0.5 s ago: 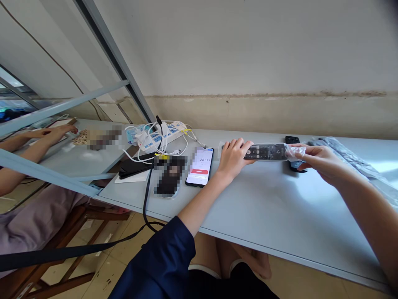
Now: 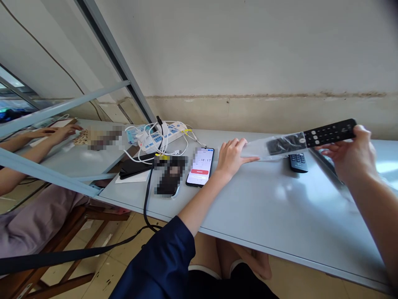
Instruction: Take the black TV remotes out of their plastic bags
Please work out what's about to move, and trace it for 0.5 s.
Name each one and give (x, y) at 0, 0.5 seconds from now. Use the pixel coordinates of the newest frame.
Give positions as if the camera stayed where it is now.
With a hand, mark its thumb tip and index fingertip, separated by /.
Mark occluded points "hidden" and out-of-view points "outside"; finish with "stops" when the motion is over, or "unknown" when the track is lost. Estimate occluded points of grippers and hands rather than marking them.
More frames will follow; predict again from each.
long black TV remote: (312, 138) (343, 133)
clear plastic sleeve bag: (266, 148) (265, 161)
left hand: (259, 159)/(245, 148) (251, 155)/(245, 158)
right hand: (343, 125)/(334, 133) (338, 131)/(373, 118)

